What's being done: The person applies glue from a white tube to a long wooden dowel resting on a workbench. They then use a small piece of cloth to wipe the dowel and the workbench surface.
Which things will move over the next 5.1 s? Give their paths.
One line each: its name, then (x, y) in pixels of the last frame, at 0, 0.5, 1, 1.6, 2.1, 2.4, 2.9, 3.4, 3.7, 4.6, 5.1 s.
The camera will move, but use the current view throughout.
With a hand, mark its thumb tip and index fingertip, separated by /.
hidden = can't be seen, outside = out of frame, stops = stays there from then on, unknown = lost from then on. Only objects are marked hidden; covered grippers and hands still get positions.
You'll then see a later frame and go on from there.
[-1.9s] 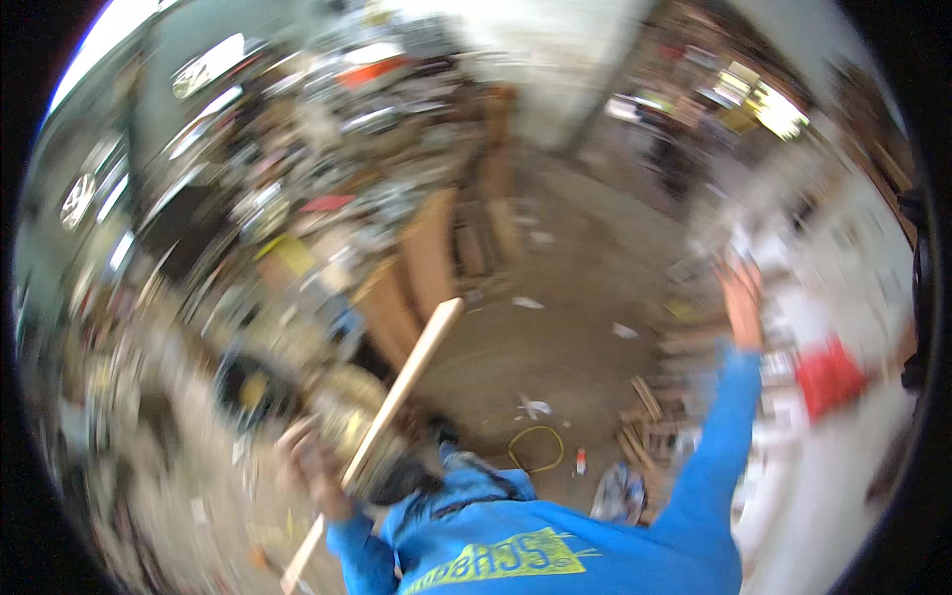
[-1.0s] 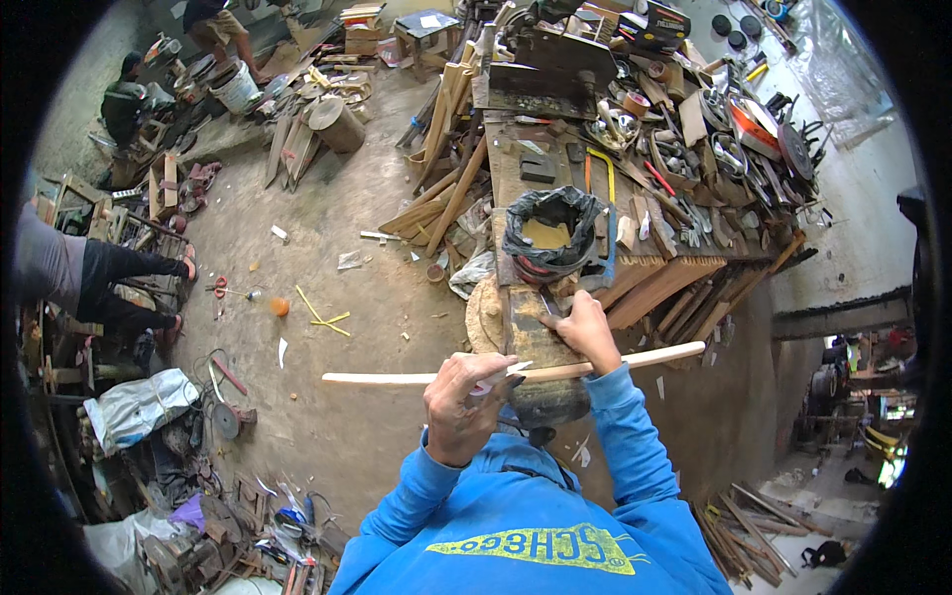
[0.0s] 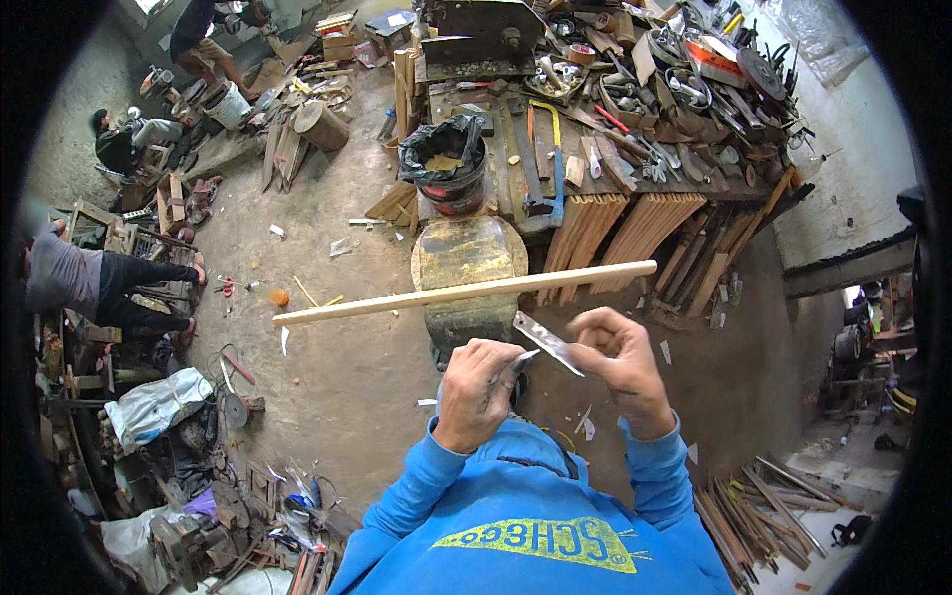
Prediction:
small white glue bottle: (507, 372) (491, 379) (461, 336) (489, 350) (503, 341) (507, 339) (504, 341) (496, 349) (494, 346) (503, 343) (507, 334)
flat metal scraper blade: (547, 342) (520, 353) (519, 328) (557, 366) (536, 333) (517, 330) (513, 333) (530, 328) (534, 352) (538, 346) (518, 323)
left hand: (515, 364)/(519, 353) (514, 366)/(519, 352) (490, 321)/(494, 312) (490, 350)/(490, 340) (506, 343)/(505, 325) (506, 344)/(509, 322) (504, 341)/(506, 324) (502, 338)/(496, 322) (518, 336)/(517, 335) (500, 350)/(500, 337) (507, 340)/(507, 322)
right hand: (579, 355)/(587, 336) (558, 362)/(583, 350) (540, 359)/(548, 325) (562, 354)/(559, 349) (533, 342)/(538, 328) (522, 346)/(522, 328) (519, 345)/(517, 325) (534, 324)/(535, 335) (540, 337)/(540, 353) (538, 350)/(543, 323) (523, 342)/(524, 318)

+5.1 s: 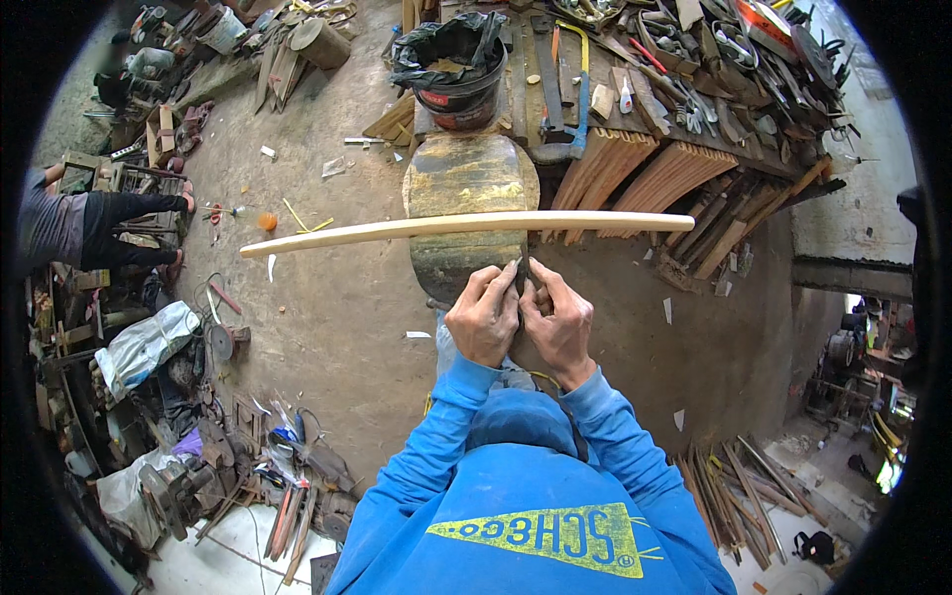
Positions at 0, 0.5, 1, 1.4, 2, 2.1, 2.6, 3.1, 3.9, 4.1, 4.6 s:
small white glue bottle: (510, 280) (505, 284) (505, 283) (506, 282) (507, 285) (508, 286) (489, 300) (436, 250) (310, 157) (303, 151) (306, 161)
flat metal scraper blade: (525, 268) (520, 267) (520, 265) (521, 265) (520, 269) (522, 270) (551, 283) (541, 181) (552, 163) (521, 155) (460, 143)
left hand: (510, 286)/(511, 265) (508, 284)/(506, 273) (507, 284)/(504, 274) (507, 284)/(504, 274) (507, 283)/(513, 262) (508, 284)/(519, 255) (496, 282)/(494, 256) (478, 306)/(467, 299) (319, 154)/(285, 147) (309, 146)/(290, 137) (338, 150)/(320, 132)
right hand: (529, 291)/(533, 262) (524, 293)/(528, 262) (522, 295)/(526, 263) (523, 295)/(527, 262) (520, 291)/(526, 260) (520, 291)/(526, 259) (555, 289)/(564, 261) (555, 178)/(560, 181) (525, 155)/(532, 149) (481, 159)/(471, 149) (483, 149)/(464, 131)

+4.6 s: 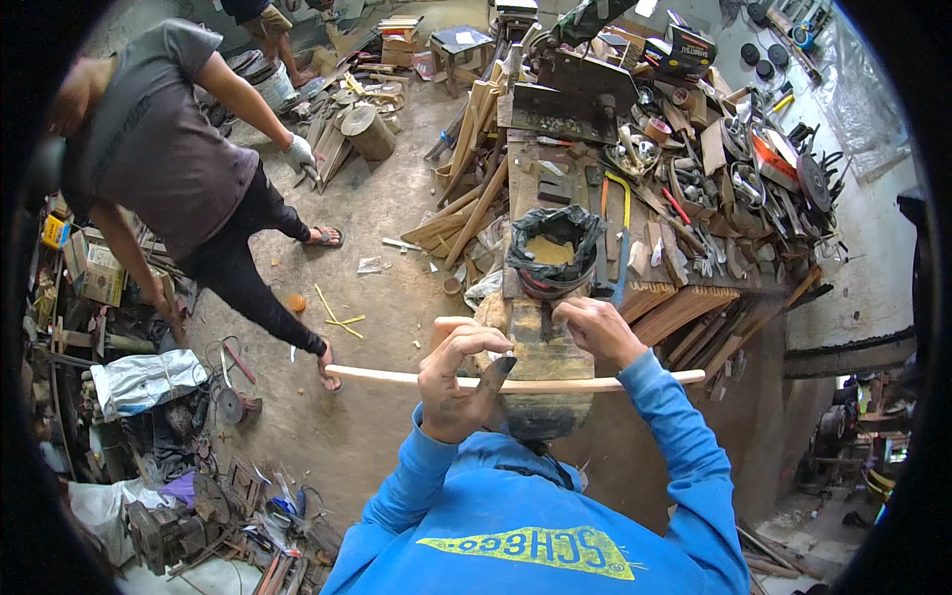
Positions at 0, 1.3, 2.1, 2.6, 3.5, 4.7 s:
small white glue bottle: (485, 361) (222, 314) (311, 338) (341, 418) (236, 378) (245, 371)
left hand: (509, 357)/(503, 344) (173, 318)/(169, 299) (270, 329)/(265, 309) (302, 418)/(290, 405) (216, 372)/(209, 361) (226, 365)/(220, 352)
right hand: (566, 325)/(553, 309) (561, 240)/(566, 232) (675, 384)/(678, 374) (628, 387)/(629, 381) (391, 386)/(390, 378) (437, 410)/(472, 383)

